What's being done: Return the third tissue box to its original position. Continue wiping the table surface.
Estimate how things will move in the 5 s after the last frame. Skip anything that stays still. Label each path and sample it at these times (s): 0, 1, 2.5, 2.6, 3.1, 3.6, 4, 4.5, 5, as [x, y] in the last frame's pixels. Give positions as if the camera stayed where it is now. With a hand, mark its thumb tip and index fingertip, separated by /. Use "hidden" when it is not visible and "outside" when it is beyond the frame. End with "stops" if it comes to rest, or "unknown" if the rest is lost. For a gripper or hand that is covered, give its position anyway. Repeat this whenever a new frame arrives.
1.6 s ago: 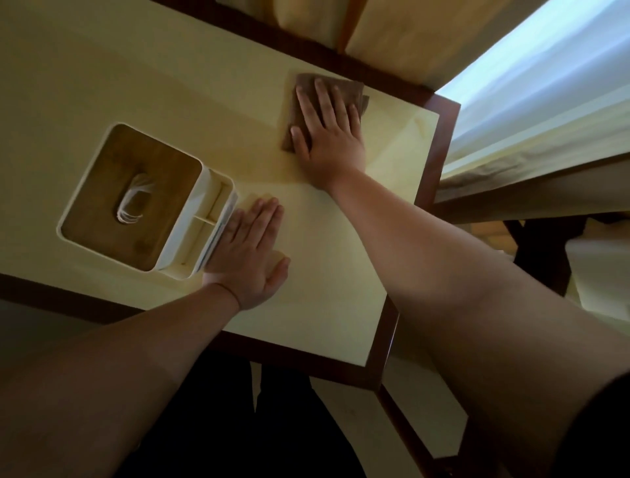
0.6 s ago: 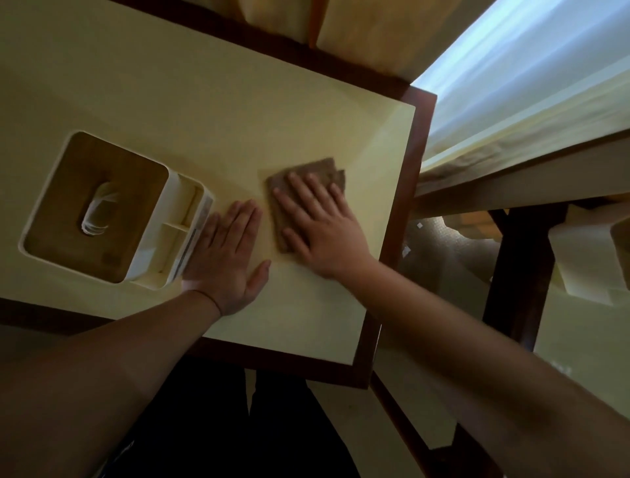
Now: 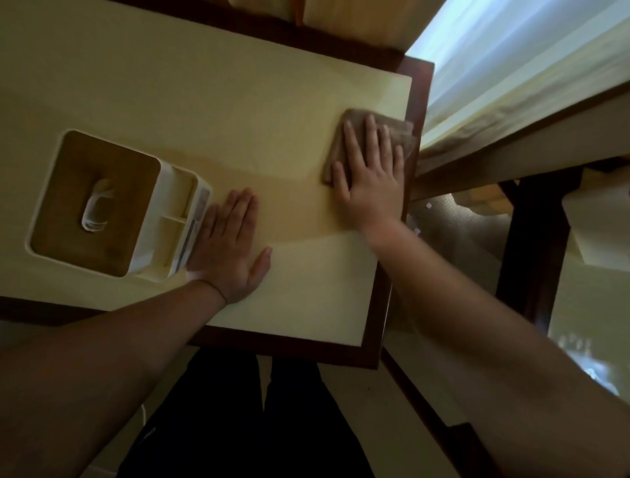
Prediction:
brown rag: [368, 146] [319, 305] stops
white tissue box with wooden lid: [114, 205] [114, 205] [135, 221] [134, 225] [123, 242] [133, 239] [142, 235] [215, 161] [372, 89]
left hand: [266, 246]/[250, 196] [201, 255]/[215, 220] [83, 211]/[59, 216] [74, 213]/[52, 216] [47, 241]/[52, 211] [33, 230]/[29, 191] [59, 269]/[34, 234] [112, 144]/[108, 101] [337, 30]/outside
right hand: [337, 164]/[351, 125] [251, 264]/[268, 226] [148, 224]/[169, 166] [149, 229]/[176, 172] [105, 237]/[114, 214] [102, 214]/[124, 170] [135, 224]/[160, 177] [230, 168]/[271, 129] [408, 95]/[445, 85]

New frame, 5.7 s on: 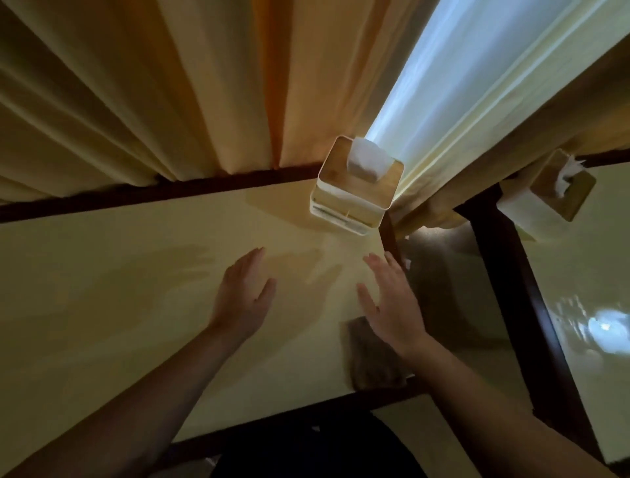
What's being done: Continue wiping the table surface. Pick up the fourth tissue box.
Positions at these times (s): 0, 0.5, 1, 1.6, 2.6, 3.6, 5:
brown rag: [374, 355] [369, 349] [241, 261] [313, 266] [326, 368] [203, 442] outside
left hand: [272, 278]/[262, 253] [162, 384]/[139, 352] [162, 382]/[133, 353] [161, 384]/[132, 353] [151, 386]/[131, 354] [181, 431]/[173, 419] outside
right hand: [359, 282]/[367, 254] [355, 359]/[361, 321] [225, 276]/[232, 242] [300, 275]/[311, 244] [305, 372]/[331, 344] [218, 419]/[219, 404] outside

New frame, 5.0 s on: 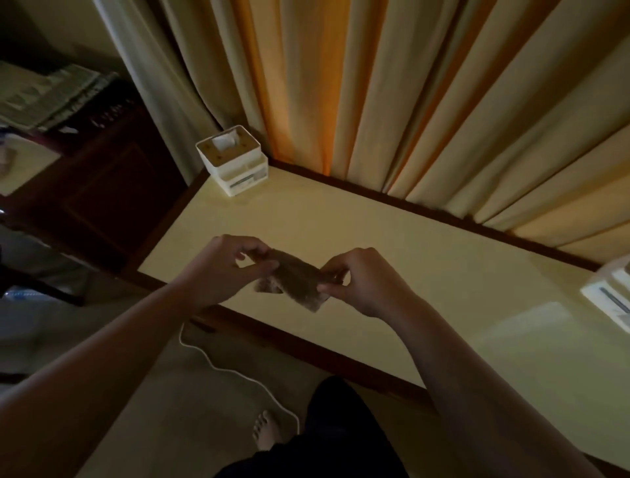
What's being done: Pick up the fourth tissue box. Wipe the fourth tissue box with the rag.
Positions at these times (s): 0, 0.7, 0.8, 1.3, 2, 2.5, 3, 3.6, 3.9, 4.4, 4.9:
brown rag: [293, 279] [261, 243] [249, 238] [186, 257] [182, 257] [182, 257] [182, 257] [182, 257] [182, 257] [184, 259] [184, 248]
white tissue box with stained wooden lid: [233, 160] [233, 160] [233, 160] [233, 160] [233, 160] [240, 164] [249, 194] [256, 233] [255, 230] [248, 222] [248, 222]
left hand: [276, 262]/[278, 260] [226, 227]/[231, 223] [215, 222]/[220, 218] [150, 230]/[151, 228] [202, 171]/[186, 156] [221, 167]/[200, 143] [211, 191]/[219, 152] [216, 229]/[236, 186] [180, 216]/[186, 205] [175, 240]/[171, 230] [172, 235]/[169, 229]
right hand: [320, 285]/[317, 275] [279, 232]/[278, 226] [269, 227]/[266, 223] [195, 247]/[199, 246] [237, 180]/[253, 170] [250, 149]/[258, 144] [259, 192]/[272, 186] [263, 244]/[276, 240] [261, 236]/[272, 227] [217, 219]/[230, 213] [189, 224]/[195, 211]

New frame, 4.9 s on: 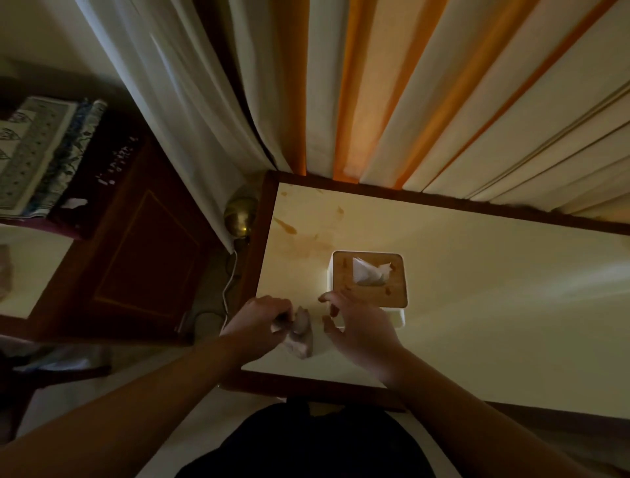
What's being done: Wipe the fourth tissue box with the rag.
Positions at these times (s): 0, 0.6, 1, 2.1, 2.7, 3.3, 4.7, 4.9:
brown rag: [295, 332] [355, 326] [406, 314] [387, 319] [386, 313] [393, 297] [393, 314] [393, 290]
left hand: [286, 327]/[288, 323] [342, 319]/[348, 305] [384, 311]/[387, 305] [383, 270]/[372, 271] [374, 266]/[365, 248] stops
right hand: [322, 317]/[318, 295] [370, 325]/[377, 324] [424, 308]/[424, 306] [400, 300]/[402, 302] [401, 286]/[400, 289] [400, 269]/[403, 276] [402, 297]/[408, 298] [398, 280]/[400, 272]

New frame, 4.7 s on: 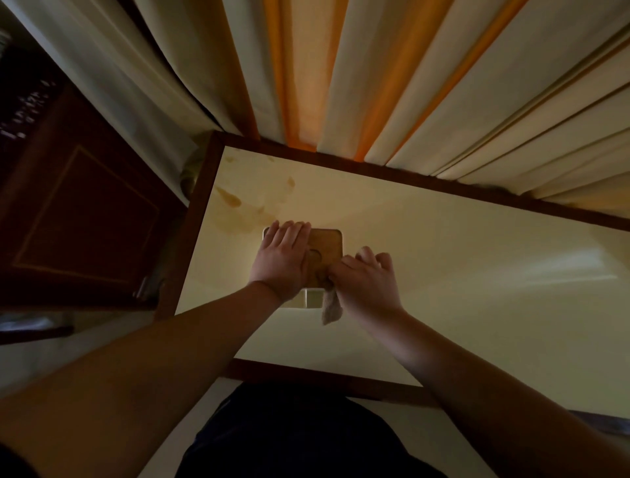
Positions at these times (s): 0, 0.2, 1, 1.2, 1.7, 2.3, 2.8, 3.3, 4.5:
brown rag: [331, 298] [333, 273] [330, 299] [334, 273] [340, 286] [336, 284] [329, 313] [329, 316] [322, 282]
white tissue box with stained wooden lid: [303, 266] [303, 266] [303, 266] [302, 266] [303, 266] [307, 271] [296, 291] [294, 290] [297, 277]
left hand: [307, 247]/[303, 225] [308, 247]/[304, 226] [306, 247]/[303, 226] [307, 245]/[304, 226] [309, 246]/[304, 227] [315, 249]/[312, 230] [310, 296]/[329, 259] [308, 275]/[295, 280] [296, 256]/[288, 234]
right hand: [337, 282]/[342, 284] [335, 263]/[337, 256] [335, 275]/[337, 281] [333, 256]/[333, 250] [338, 273]/[342, 272] [340, 261]/[342, 263] [344, 298]/[351, 297] [337, 297]/[338, 296] [327, 276]/[319, 263]

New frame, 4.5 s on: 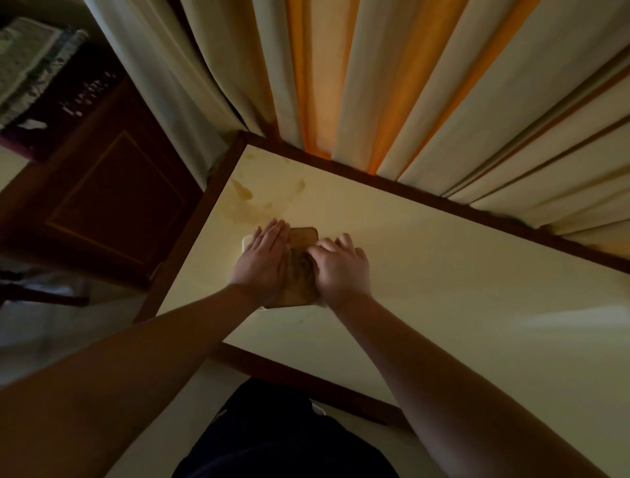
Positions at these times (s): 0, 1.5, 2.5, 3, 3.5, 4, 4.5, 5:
brown rag: [310, 276] [292, 313] [295, 315] [301, 251] [295, 321] [309, 255] [315, 315] [314, 316]
white tissue box with stained wooden lid: [286, 267] [278, 266] [277, 267] [279, 267] [281, 267] [282, 269] [290, 281] [288, 280]
left hand: [287, 245]/[285, 226] [285, 248]/[286, 221] [284, 247]/[288, 222] [285, 248]/[287, 226] [287, 247]/[292, 227] [290, 250]/[293, 229] [308, 284]/[336, 262] [299, 271]/[294, 270]
right hand: [316, 271]/[311, 258] [296, 302]/[300, 304] [306, 325]/[302, 315] [312, 231]/[311, 231] [298, 339]/[302, 321] [318, 245]/[315, 241] [332, 309]/[335, 302] [330, 305]/[332, 303]

